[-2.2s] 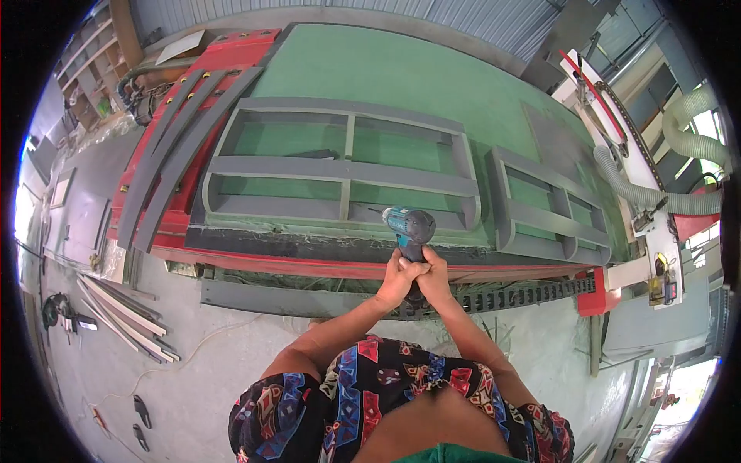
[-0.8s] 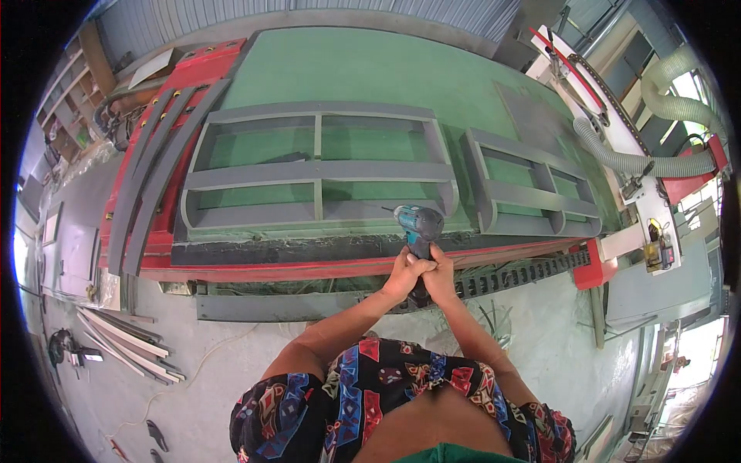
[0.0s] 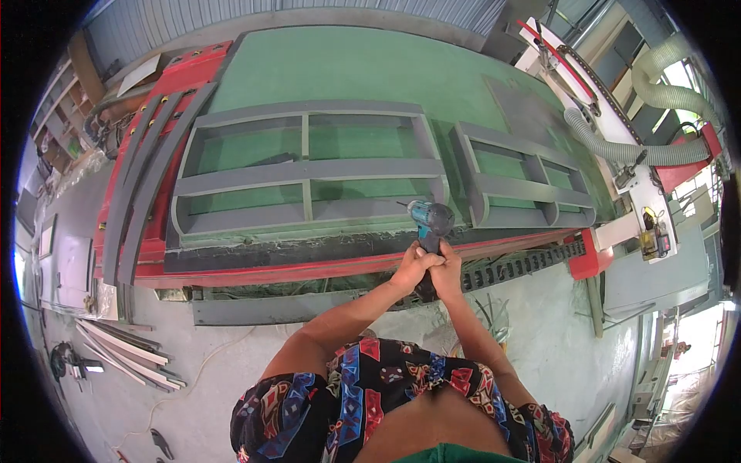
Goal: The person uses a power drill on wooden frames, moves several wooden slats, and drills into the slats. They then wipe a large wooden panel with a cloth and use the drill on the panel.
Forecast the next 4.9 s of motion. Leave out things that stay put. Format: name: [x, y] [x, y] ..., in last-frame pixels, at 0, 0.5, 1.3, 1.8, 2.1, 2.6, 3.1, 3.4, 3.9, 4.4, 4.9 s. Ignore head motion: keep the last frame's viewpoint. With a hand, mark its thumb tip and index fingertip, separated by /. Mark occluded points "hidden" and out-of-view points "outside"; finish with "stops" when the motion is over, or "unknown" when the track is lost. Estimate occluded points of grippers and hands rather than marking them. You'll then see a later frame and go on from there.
teal and black cordless drill: [431, 228] [436, 228] [458, 228] [465, 230] [469, 232] [474, 233] [473, 233] [455, 226] [354, 194] [325, 190] [319, 192]
left hand: [439, 257]/[434, 245] [444, 258]/[439, 245] [462, 257]/[458, 246] [466, 256]/[465, 248] [469, 261]/[467, 247] [473, 261]/[471, 250] [473, 261]/[469, 247] [457, 258]/[452, 243] [368, 226]/[363, 210] [336, 220]/[335, 205] [324, 222]/[324, 204]
right hand: [421, 250]/[427, 243] [428, 250]/[433, 244] [446, 247]/[453, 243] [452, 246]/[459, 240] [454, 249]/[463, 242] [458, 250]/[466, 244] [457, 250]/[466, 244] [440, 248]/[448, 243] [346, 223]/[353, 212] [317, 218]/[324, 206] [306, 220]/[316, 206]

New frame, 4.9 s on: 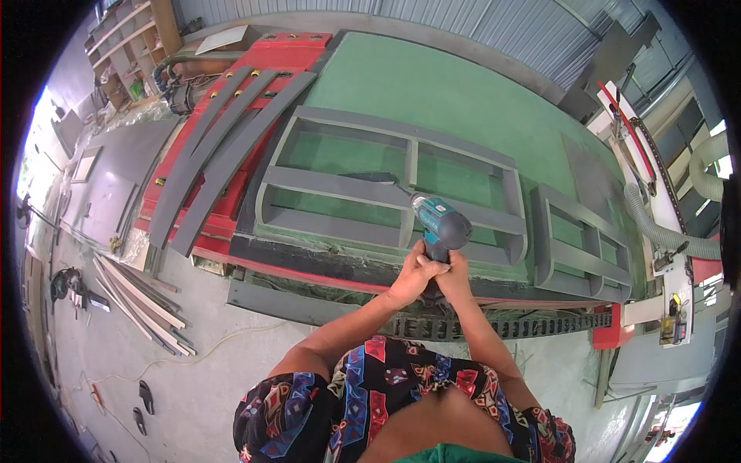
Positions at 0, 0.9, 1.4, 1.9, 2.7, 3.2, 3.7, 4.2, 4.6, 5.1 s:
teal and black cordless drill: [441, 234] [396, 226] [419, 249] [439, 275] [341, 221] [320, 216] [291, 212] [275, 208] [263, 205] [263, 219]
left hand: [443, 265]/[441, 246] [399, 259]/[396, 237] [421, 283]/[419, 263] [437, 305]/[435, 286] [336, 255]/[345, 240] [310, 247]/[323, 235] [283, 241]/[295, 231] [269, 238]/[282, 224] [257, 233]/[270, 219] [259, 249]/[272, 238]
right hand: [422, 257]/[432, 245] [380, 250]/[388, 239] [401, 272]/[411, 262] [417, 296]/[428, 282] [319, 244]/[334, 235] [300, 238]/[313, 232] [273, 235]/[288, 226] [260, 232]/[277, 228] [248, 229]/[265, 226] [250, 246]/[262, 235]

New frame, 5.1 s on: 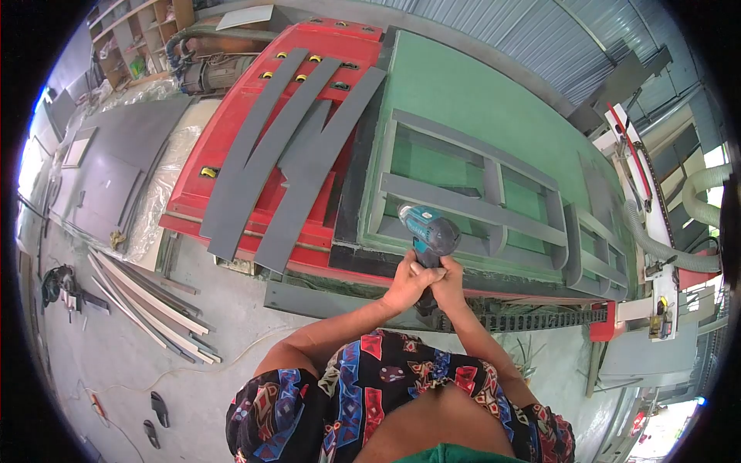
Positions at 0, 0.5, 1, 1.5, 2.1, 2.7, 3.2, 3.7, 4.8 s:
teal and black cordless drill: [431, 238] [431, 248] [441, 261] [440, 266] [473, 279] [500, 286] [503, 284] [477, 269] [439, 277]
left hand: [439, 270]/[433, 256] [440, 278]/[433, 263] [450, 291]/[443, 277] [449, 291]/[443, 281] [474, 304]/[474, 294] [495, 309]/[496, 304] [498, 309]/[498, 303] [478, 295]/[473, 284] [448, 308]/[432, 283]
right hand: [416, 266]/[424, 254] [417, 275]/[424, 262] [426, 286]/[430, 273] [427, 288]/[432, 279] [458, 295]/[463, 291] [483, 298]/[488, 299] [488, 295]/[492, 297] [459, 286]/[465, 278] [426, 296]/[428, 287]

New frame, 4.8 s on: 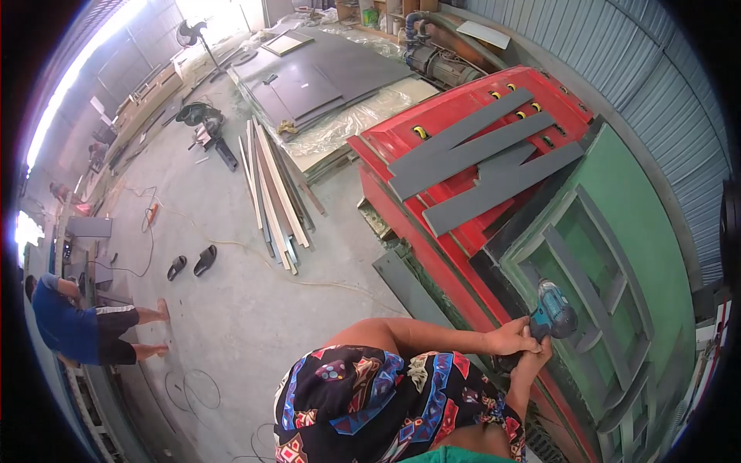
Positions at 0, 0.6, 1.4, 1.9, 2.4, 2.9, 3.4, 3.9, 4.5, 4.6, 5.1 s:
teal and black cordless drill: [546, 319] [517, 330] [531, 295] [535, 262] [536, 231] [537, 202] [530, 218] [531, 209] [539, 220] [542, 222] [545, 230]
left hand: [538, 345]/[536, 324] [505, 361]/[505, 336] [407, 299]/[438, 280] [181, 120]/[195, 82] [230, 96]/[250, 39] [295, 109]/[330, 35] [385, 225]/[407, 217] [357, 242]/[375, 228] [366, 251]/[379, 236] [367, 252]/[380, 238] [371, 254]/[385, 239]
right hand: [529, 327]/[533, 323] [496, 341]/[502, 336] [511, 299]/[516, 299] [467, 219]/[464, 228] [499, 246]/[499, 251] [514, 241]/[518, 243] [514, 223]/[517, 224] [511, 215]/[517, 216] [521, 225]/[526, 225] [524, 227]/[529, 227] [527, 234]/[532, 236]

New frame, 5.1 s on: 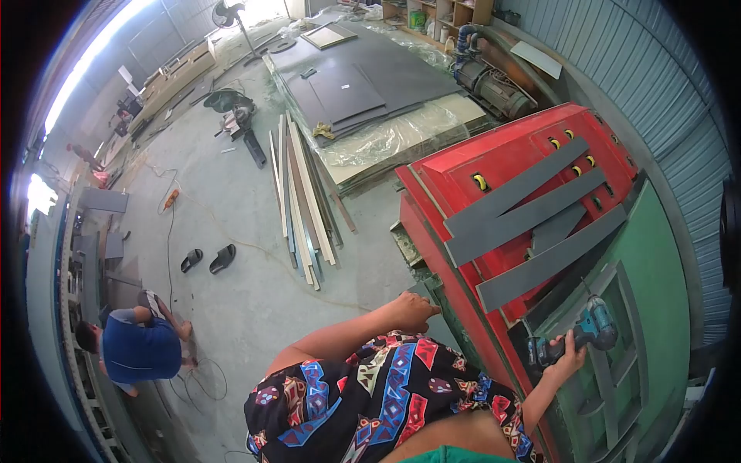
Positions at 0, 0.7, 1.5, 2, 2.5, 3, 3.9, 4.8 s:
teal and black cordless drill: [588, 330] [584, 313] [581, 308] [589, 326] [587, 323] [608, 322] [625, 307] [594, 309]
left hand: [421, 328]/[436, 311] [422, 326]/[435, 309] [426, 314]/[422, 310] [429, 331]/[430, 317] [433, 336]/[434, 321] [452, 333]/[452, 318] [458, 313]/[460, 296] [478, 330]/[478, 321]
right hand: [572, 331]/[575, 331] [566, 316]/[571, 314] [567, 308]/[569, 308] [574, 325]/[575, 325] [574, 325]/[576, 323] [592, 325]/[596, 326] [610, 309]/[612, 311] [577, 317]/[580, 317]

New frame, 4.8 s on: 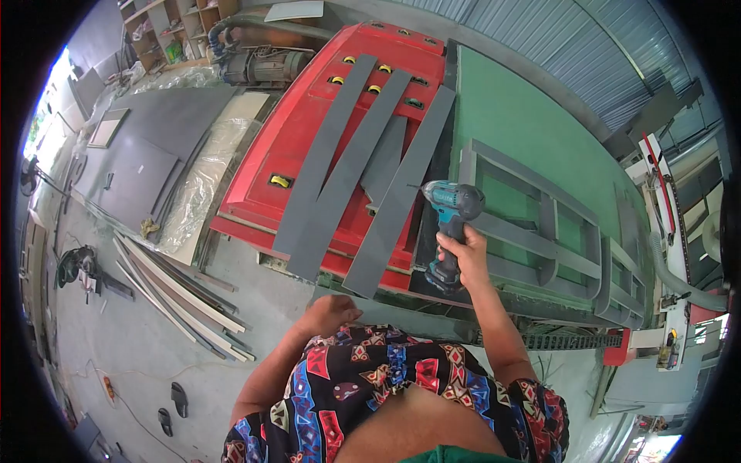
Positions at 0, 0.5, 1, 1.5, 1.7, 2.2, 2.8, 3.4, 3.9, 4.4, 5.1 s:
teal and black cordless drill: [453, 214] [444, 247] [441, 262] [438, 272] [443, 267] [467, 206] [465, 186] [442, 166] [445, 128] [446, 117] [443, 106]
left hand: [358, 316]/[354, 304] [454, 292]/[445, 260] [458, 302]/[452, 275] [461, 314]/[449, 286] [462, 308]/[450, 282] [410, 279]/[410, 261] [396, 261]/[400, 258] [355, 241]/[363, 238] [313, 247]/[322, 240] [298, 249]/[307, 244] [288, 241]/[295, 239]
right hand: [439, 236]/[444, 232] [435, 271]/[439, 263] [434, 289]/[437, 279] [436, 304]/[435, 286] [439, 297]/[440, 281] [453, 224]/[458, 227] [443, 200]/[451, 207] [427, 173]/[433, 177] [430, 133]/[437, 139] [431, 122]/[438, 128] [432, 108]/[436, 113]

